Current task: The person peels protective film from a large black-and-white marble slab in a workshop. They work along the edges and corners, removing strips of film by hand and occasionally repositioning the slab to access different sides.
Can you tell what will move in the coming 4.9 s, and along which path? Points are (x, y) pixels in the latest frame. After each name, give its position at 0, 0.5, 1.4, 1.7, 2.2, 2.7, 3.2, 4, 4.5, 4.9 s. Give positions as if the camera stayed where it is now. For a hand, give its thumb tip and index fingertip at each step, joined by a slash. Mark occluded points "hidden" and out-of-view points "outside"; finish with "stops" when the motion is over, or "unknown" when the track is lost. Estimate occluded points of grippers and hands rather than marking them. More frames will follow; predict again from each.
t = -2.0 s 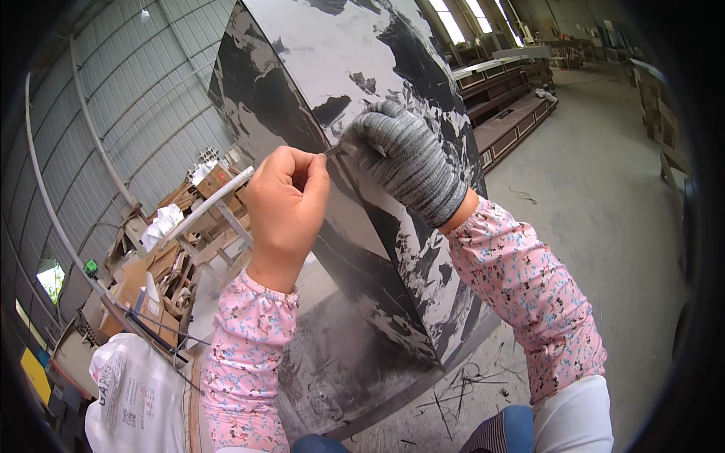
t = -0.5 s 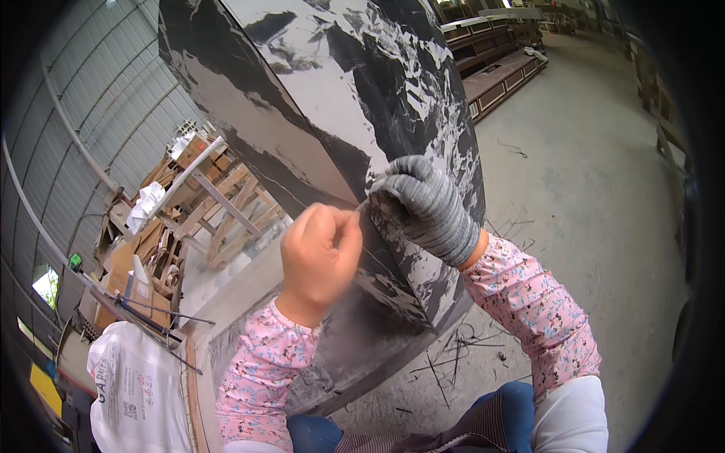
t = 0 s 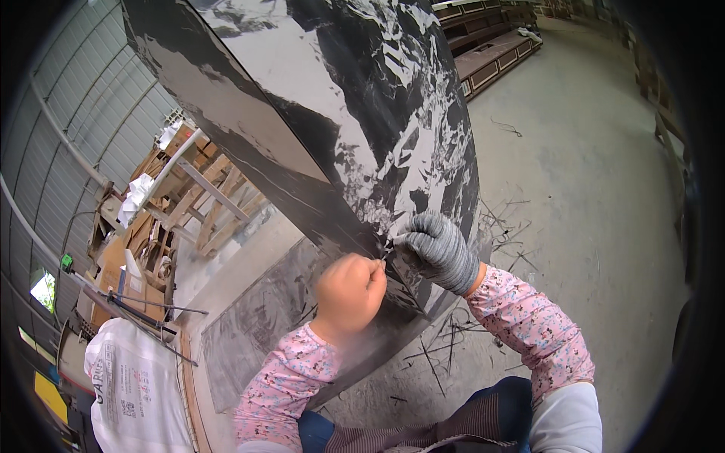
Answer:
thin metal scraper blade: (389, 254) (383, 247) (420, 300) (428, 309) (441, 326) (440, 328) (426, 304) (426, 298) stops
left hand: (380, 267)/(375, 270) (378, 261)/(372, 267) (417, 305)/(414, 307) (424, 315)/(421, 316) (435, 338)/(430, 340) (431, 329)/(430, 328) (410, 306)/(412, 304) (397, 251)/(388, 247) (416, 295)/(414, 289) (417, 297)/(415, 291)
right hand: (404, 250)/(399, 239) (400, 246)/(394, 233) (434, 300)/(427, 288) (439, 310)/(433, 301) (454, 318)/(451, 312) (448, 334)/(450, 328) (439, 314)/(438, 297) (423, 255)/(426, 250) (439, 296)/(436, 293) (440, 300)/(439, 295)

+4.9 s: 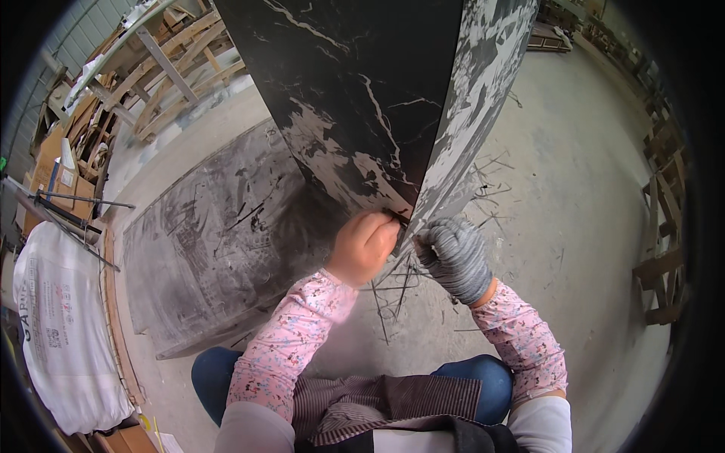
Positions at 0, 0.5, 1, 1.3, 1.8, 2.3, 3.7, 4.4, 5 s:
thin metal scraper blade: (408, 233) (398, 257) (400, 271) (421, 272) (421, 275) (397, 288) (387, 253) (382, 266) (409, 287)
left hand: (392, 232)/(396, 224) (388, 255)/(389, 251) (385, 266)/(388, 262) (349, 297)/(349, 293) (389, 289)/(385, 280) (390, 292)/(387, 293) (379, 258)/(382, 252) (372, 281)/(371, 279) (358, 318)/(356, 315)
right hand: (421, 244)/(425, 239) (409, 265)/(412, 259) (411, 274)/(415, 270) (427, 288)/(427, 284) (417, 281)/(421, 273) (403, 296)/(402, 279) (399, 258)/(396, 247) (395, 269)/(392, 262) (414, 302)/(414, 292)

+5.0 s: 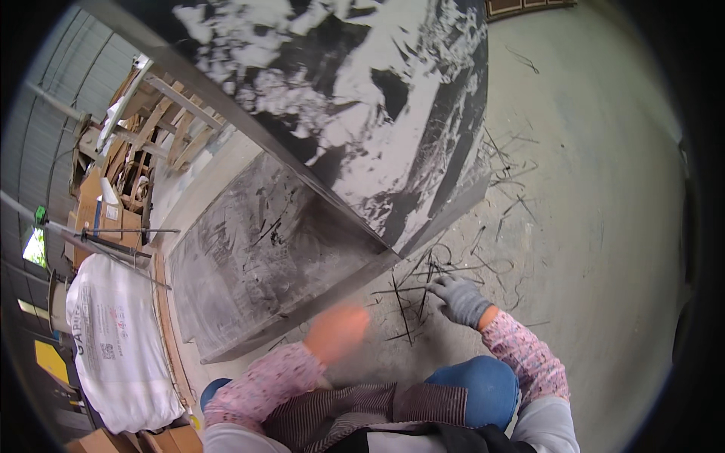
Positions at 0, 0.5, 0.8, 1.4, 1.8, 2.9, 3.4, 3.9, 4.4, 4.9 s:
thin metal scraper blade: (428, 287) (497, 299) (497, 303) (369, 333) (396, 340) (295, 249) (305, 204) (312, 170) (312, 171) (315, 176)
left hand: (364, 323)/(363, 320) (360, 348)/(358, 347) (359, 353)/(361, 350) (346, 332)/(343, 334) (341, 346)/(341, 345) (284, 246)/(292, 246) (295, 197)/(299, 203) (305, 166)/(306, 171) (306, 168)/(308, 171) (306, 174)/(307, 175)
right hand: (434, 302)/(434, 291) (493, 310)/(498, 295) (507, 304)/(498, 285) (393, 341)/(394, 330) (434, 366)/(426, 352) (305, 254)/(301, 245) (306, 212)/(316, 214) (325, 176)/(318, 179) (324, 178)/(316, 181) (328, 186)/(323, 186)

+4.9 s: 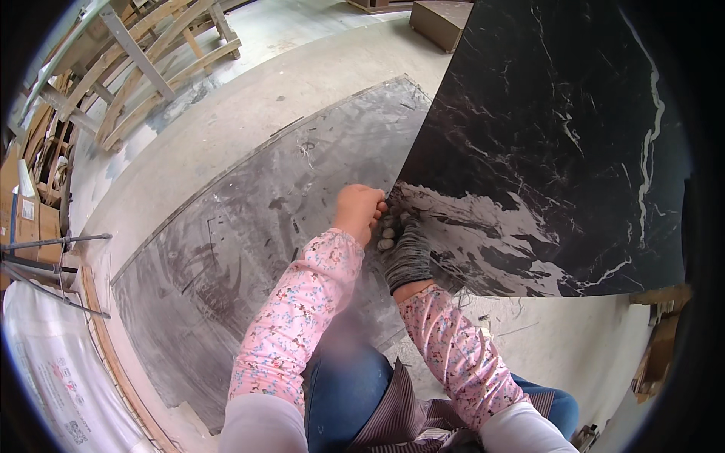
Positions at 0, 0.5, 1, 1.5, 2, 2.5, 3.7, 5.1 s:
thin metal scraper blade: (389, 198) (383, 214) (374, 226) (405, 274) (458, 362) (426, 391) hidden hidden
left hand: (381, 195)/(381, 197) (378, 207)/(379, 210) (370, 219)/(370, 222) (351, 236)/(345, 240) (450, 365)/(447, 361) (410, 382)/(407, 383) unknown
right hand: (401, 212)/(393, 211) (388, 223)/(380, 220) (374, 229)/(368, 230) (402, 324)/(398, 306) (456, 389)/(453, 358) (431, 397)/(429, 383) unknown

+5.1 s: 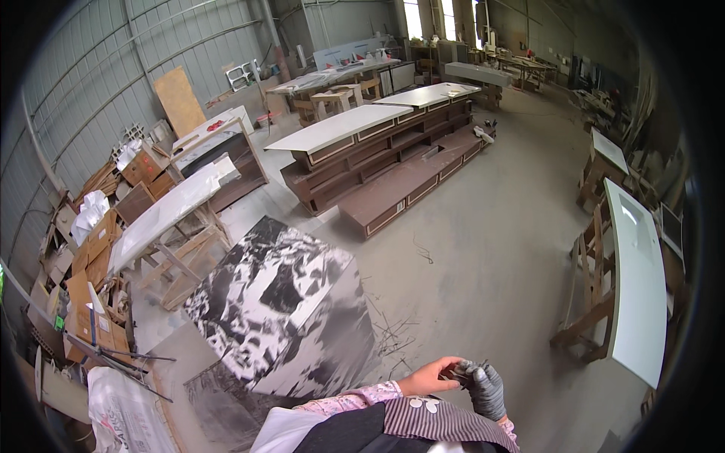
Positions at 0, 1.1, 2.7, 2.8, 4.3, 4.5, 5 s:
thin metal scraper blade: (458, 368) (540, 208) (561, 156) (563, 154) hidden hidden (599, 148)
left hand: (455, 382)/(464, 359) (429, 260)/(424, 262) (512, 158)/(510, 159) (513, 156)/(510, 157) (550, 126)/(549, 126) (565, 126)/(563, 127) (568, 129)/(566, 130)
right hand: (479, 370)/(468, 366) (541, 208)/(534, 210) (558, 155)/(556, 157) (560, 153)/(558, 155) (585, 155)/(584, 157) (588, 156)/(586, 158) (599, 148)/(598, 150)

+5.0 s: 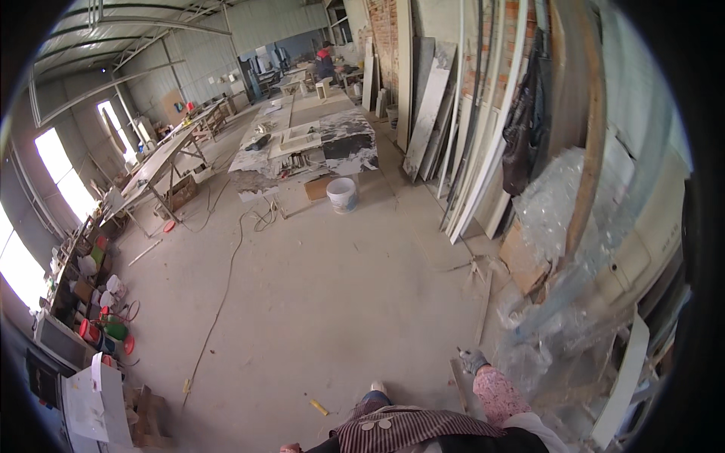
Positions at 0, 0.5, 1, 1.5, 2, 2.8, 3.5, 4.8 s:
thin metal scraper blade: (460, 351) (437, 266) (411, 196) (390, 148) (358, 142) (331, 154) (331, 154) (344, 150)
left hand: (336, 421)/(335, 423) (332, 329)/(329, 331) (356, 268)/(353, 274) (359, 251)/(365, 260) (348, 172)/(351, 175) (330, 156)/(330, 158) (331, 155)/(331, 157) (344, 151)/(345, 152)
right hand: (462, 356)/(461, 363) (467, 323)/(466, 329) (466, 248)/(467, 252) (391, 145)/(391, 149) (359, 143)/(358, 143) (332, 150)/(331, 151) (332, 152)/(332, 152) unknown

